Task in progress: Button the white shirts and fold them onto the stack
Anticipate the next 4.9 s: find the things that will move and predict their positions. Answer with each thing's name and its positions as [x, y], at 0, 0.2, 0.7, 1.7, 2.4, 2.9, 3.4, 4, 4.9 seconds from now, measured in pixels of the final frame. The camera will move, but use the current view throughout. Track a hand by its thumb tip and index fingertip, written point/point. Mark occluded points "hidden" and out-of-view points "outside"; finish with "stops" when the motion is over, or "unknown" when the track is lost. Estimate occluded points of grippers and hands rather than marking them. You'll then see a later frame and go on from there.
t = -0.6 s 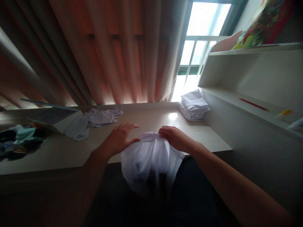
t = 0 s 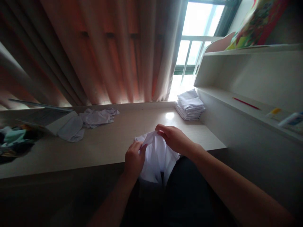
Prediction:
white button-up shirt: [155, 158] [153, 158] [146, 158] [139, 154] [139, 152] [143, 135] [141, 112] [140, 143] [143, 143]
left hand: [147, 145]/[146, 148] [143, 141]/[142, 145] [137, 136]/[130, 138] [125, 130]/[119, 132] [116, 136]/[107, 136] [99, 90]/[94, 95] [95, 44]/[89, 51] [131, 122]/[131, 118] [138, 133]/[136, 134]
right hand: [159, 132]/[157, 134] [161, 132]/[160, 132] [165, 133]/[165, 134] [164, 127]/[164, 129] [173, 117]/[174, 118] [184, 86]/[181, 88] [177, 54]/[180, 48] [148, 120]/[145, 121] [146, 133]/[145, 133]

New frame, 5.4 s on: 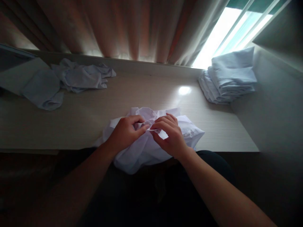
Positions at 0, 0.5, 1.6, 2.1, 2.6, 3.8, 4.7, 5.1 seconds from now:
left hand: [149, 126]/[146, 128] [152, 125]/[150, 128] [153, 126]/[152, 129] [150, 123]/[149, 127] [151, 124]/[150, 128] [152, 127]/[152, 124] [151, 126]/[151, 126] [152, 125]/[151, 127]
right hand: [154, 133]/[152, 132] [154, 132]/[153, 131] [156, 131]/[158, 128] [156, 132]/[155, 130] [157, 131]/[152, 128] stops

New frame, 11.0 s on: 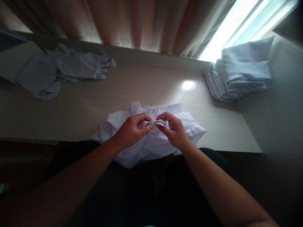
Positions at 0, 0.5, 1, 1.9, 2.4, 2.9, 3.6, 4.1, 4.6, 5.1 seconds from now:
white button-up shirt: [149, 136] [150, 136] [152, 136] [154, 135] stops
left hand: [154, 126]/[154, 124] [154, 124]/[154, 124] [154, 126]/[153, 127] [151, 126]/[154, 129] [151, 126]/[153, 130] [151, 127]/[152, 130] [150, 132]/[151, 133] [150, 129]/[152, 121] [149, 125]/[152, 120] [149, 127]/[152, 124]
right hand: [156, 125]/[158, 123] [157, 123]/[159, 124] [157, 123]/[158, 125] [158, 124]/[159, 126] [158, 124]/[159, 125] [159, 124]/[159, 125] [159, 127]/[160, 128] [162, 121]/[163, 122] [163, 120]/[163, 122] [161, 123]/[161, 125]

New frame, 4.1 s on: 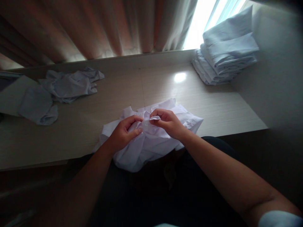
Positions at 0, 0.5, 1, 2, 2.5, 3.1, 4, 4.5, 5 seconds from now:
left hand: [142, 131]/[143, 123] [140, 128]/[142, 122] [141, 130]/[144, 126] [141, 134]/[144, 134] [142, 133]/[145, 131] [144, 125]/[146, 124] [148, 127]/[146, 127] [148, 128]/[146, 127] [145, 128]/[146, 127]

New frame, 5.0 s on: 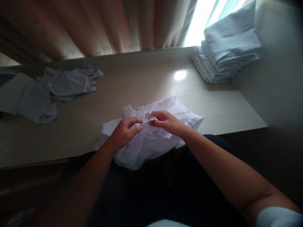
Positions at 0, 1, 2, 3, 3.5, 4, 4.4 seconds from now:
white button-up shirt: [148, 134] [149, 135] [147, 132] [142, 141] [137, 149] [144, 139] [148, 137]
left hand: [144, 127]/[146, 125] [140, 130]/[142, 133] [141, 122]/[139, 118] [128, 109]/[128, 117] [118, 110]/[121, 106] [131, 115]/[137, 117] [136, 116]/[133, 119]
right hand: [149, 123]/[150, 124] [150, 128]/[154, 130] [163, 99]/[163, 102] [159, 112]/[164, 117] [132, 108]/[137, 112] [144, 122]/[148, 120] [153, 115]/[157, 112]

